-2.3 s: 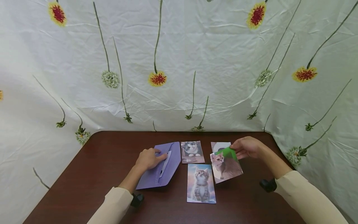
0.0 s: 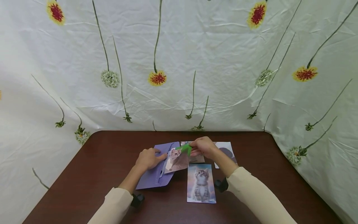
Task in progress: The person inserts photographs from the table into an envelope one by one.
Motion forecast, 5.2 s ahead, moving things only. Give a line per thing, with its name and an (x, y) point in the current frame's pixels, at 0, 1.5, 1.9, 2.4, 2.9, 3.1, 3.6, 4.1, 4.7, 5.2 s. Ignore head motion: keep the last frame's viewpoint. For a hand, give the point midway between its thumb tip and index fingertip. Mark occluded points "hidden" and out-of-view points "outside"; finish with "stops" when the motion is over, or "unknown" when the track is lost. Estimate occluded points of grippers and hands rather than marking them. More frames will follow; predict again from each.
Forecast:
kitten photo with green background: (177, 159) (168, 163) (167, 164) (167, 164) (167, 163) (167, 163) (168, 163) (166, 165) stops
right hand: (182, 145) (170, 149) (168, 150) (165, 151) (165, 153) (166, 153) (168, 155) (163, 156) (161, 157) (160, 156)

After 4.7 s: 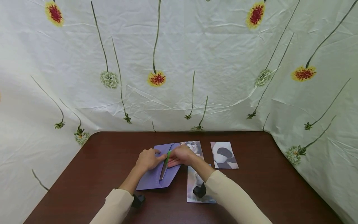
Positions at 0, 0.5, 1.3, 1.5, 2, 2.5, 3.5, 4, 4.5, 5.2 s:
right hand: (161, 157) (160, 157) (160, 156) (162, 155) (172, 151) (187, 147) (202, 159) (203, 162) (203, 164) (203, 166)

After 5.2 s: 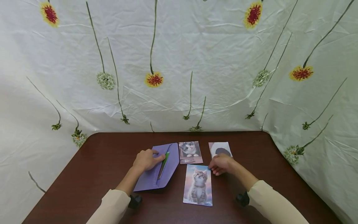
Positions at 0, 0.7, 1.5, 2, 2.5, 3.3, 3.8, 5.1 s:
kitten photo with pastel sky: (198, 185) (199, 182) (199, 181) (198, 177) (200, 172) (194, 161) (185, 158) (174, 164)
right hand: (202, 167) (202, 163) (202, 164) (202, 160) (203, 155) (199, 145) (192, 143) (180, 150)

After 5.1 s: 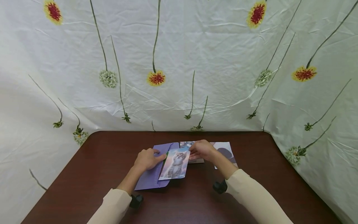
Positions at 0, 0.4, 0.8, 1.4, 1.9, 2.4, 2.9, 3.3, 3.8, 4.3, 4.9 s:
kitten photo with pastel sky: (175, 164) (173, 166) (172, 165) (171, 163) (169, 164) (167, 165) (165, 167) stops
right hand: (182, 149) (178, 150) (176, 148) (174, 146) (171, 147) (167, 150) (163, 152) (162, 152) (161, 155) stops

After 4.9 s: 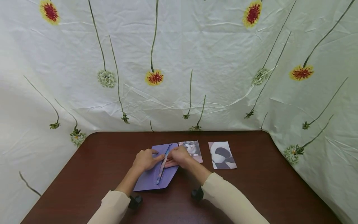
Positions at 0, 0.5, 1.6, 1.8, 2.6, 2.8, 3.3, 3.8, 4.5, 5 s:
right hand: (159, 157) (159, 156) (183, 143) (191, 141) (216, 142) (220, 143) (226, 147) (226, 150) (225, 145) (222, 142)

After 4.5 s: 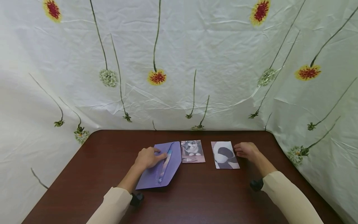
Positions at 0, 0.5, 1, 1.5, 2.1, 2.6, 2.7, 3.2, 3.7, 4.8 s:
black and white panda photo: (225, 155) (225, 155) (225, 155) (224, 155) (224, 155) (223, 157) (223, 158) (224, 159) (223, 159) (218, 149)
right hand: (229, 147) (226, 143) (224, 143) (223, 144) (221, 142) (222, 144) (222, 144) (224, 147) (223, 148) (219, 137)

